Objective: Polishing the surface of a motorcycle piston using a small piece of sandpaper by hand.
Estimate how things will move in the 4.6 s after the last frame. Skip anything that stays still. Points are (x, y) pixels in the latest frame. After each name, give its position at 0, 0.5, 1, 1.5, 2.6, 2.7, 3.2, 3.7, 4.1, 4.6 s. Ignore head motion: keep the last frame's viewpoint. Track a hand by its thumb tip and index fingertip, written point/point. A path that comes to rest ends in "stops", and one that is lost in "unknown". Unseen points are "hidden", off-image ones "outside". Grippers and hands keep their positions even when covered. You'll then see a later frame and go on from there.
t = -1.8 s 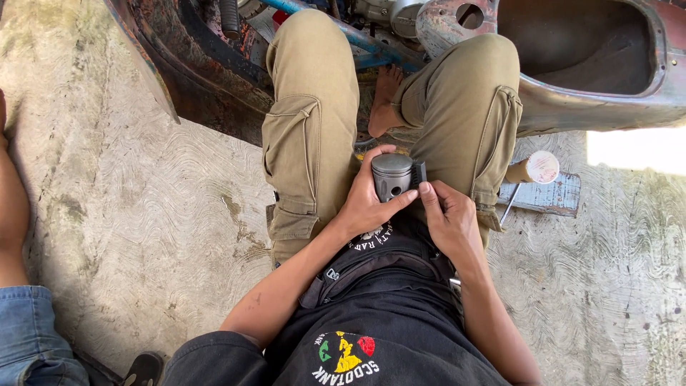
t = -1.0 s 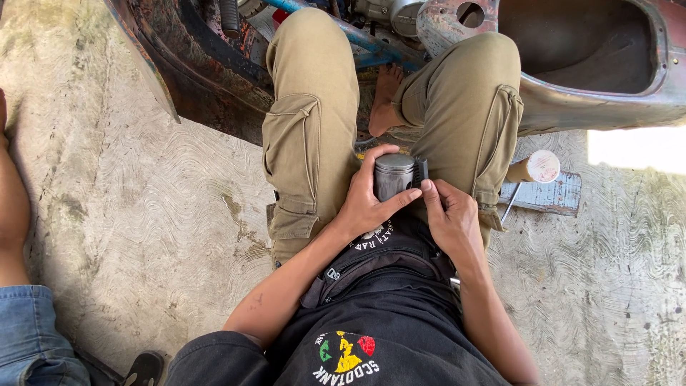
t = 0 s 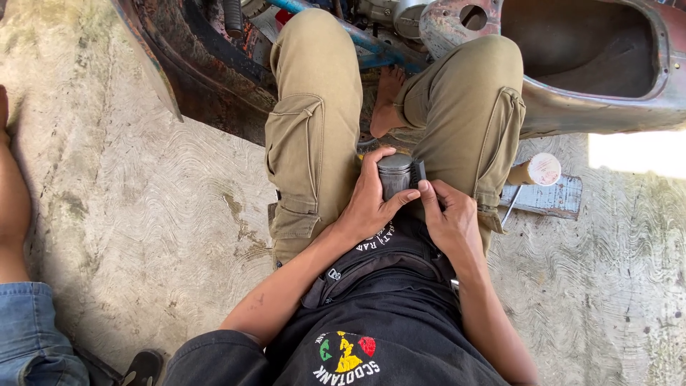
left hand: (419, 196)/(392, 151) (417, 192)/(391, 150) (405, 185)/(400, 151) (416, 194)/(400, 150) (420, 192)/(390, 147) (420, 192)/(390, 147) (419, 191)/(389, 145) (407, 184)/(396, 137) (414, 190)/(400, 146) (411, 186)/(395, 147)

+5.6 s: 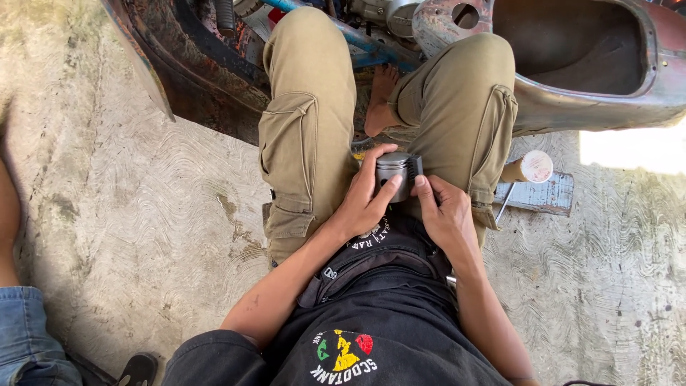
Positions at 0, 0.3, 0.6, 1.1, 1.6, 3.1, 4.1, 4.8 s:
left hand: (399, 181)/(395, 150) (413, 188)/(389, 143) (415, 186)/(396, 149) (406, 193)/(390, 152) (401, 195)/(389, 154) (397, 193)/(385, 151) (405, 194)/(388, 152) (412, 195)/(387, 133)

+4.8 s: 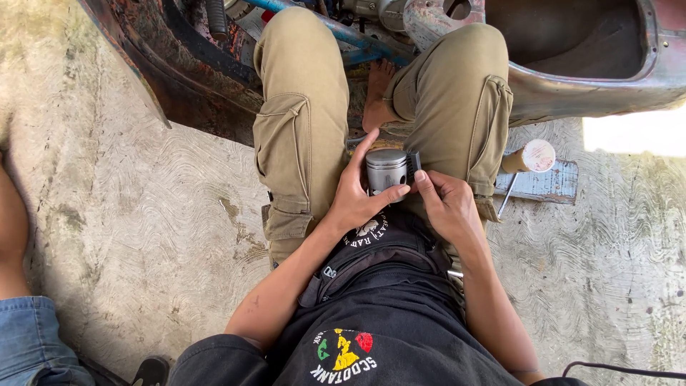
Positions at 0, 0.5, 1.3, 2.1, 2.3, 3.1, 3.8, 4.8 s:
left hand: (407, 191)/(380, 131) (418, 190)/(385, 140) (416, 188)/(382, 139) (411, 185)/(377, 141) (409, 183)/(379, 141) (396, 172)/(382, 135) (412, 183)/(379, 138) (412, 179)/(379, 139)

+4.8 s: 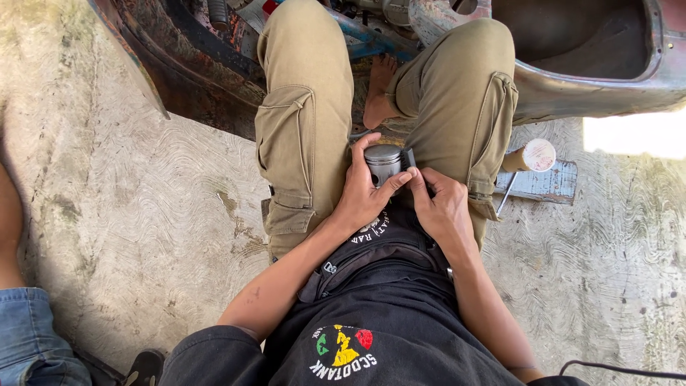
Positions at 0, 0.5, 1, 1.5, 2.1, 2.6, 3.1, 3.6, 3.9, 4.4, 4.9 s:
left hand: (414, 177)/(381, 135) (412, 177)/(384, 138) (413, 191)/(385, 132) (416, 186)/(380, 135) (408, 181)/(381, 137) (400, 174)/(381, 132) (415, 182)/(387, 137) (412, 179)/(380, 133) (406, 176)/(376, 133) stops

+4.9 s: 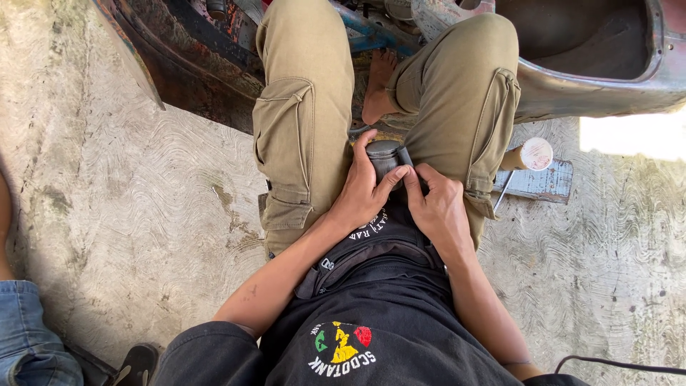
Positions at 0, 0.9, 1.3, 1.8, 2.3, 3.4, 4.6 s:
left hand: (408, 171)/(377, 132) (411, 178)/(392, 137) (412, 176)/(383, 134) (409, 174)/(380, 132) (410, 176)/(385, 127) (401, 170)/(379, 126) (397, 172)/(379, 130)

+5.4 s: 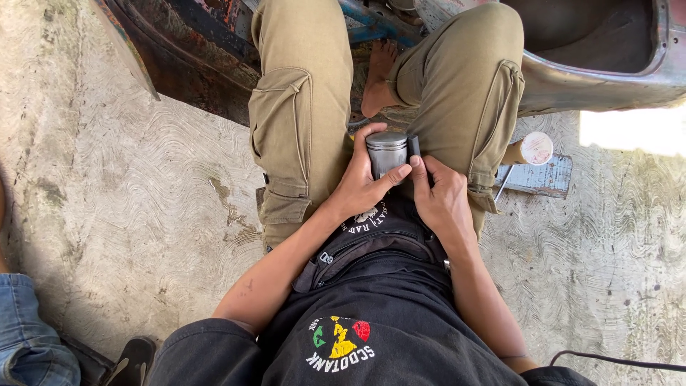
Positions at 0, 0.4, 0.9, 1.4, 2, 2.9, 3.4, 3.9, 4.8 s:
left hand: (415, 170)/(389, 125) (407, 169)/(383, 124) (401, 168)/(382, 125) (408, 166)/(381, 117) (416, 163)/(381, 112) (422, 173)/(382, 124) (415, 163)/(380, 121) (416, 167)/(378, 122) (392, 155)/(376, 119)

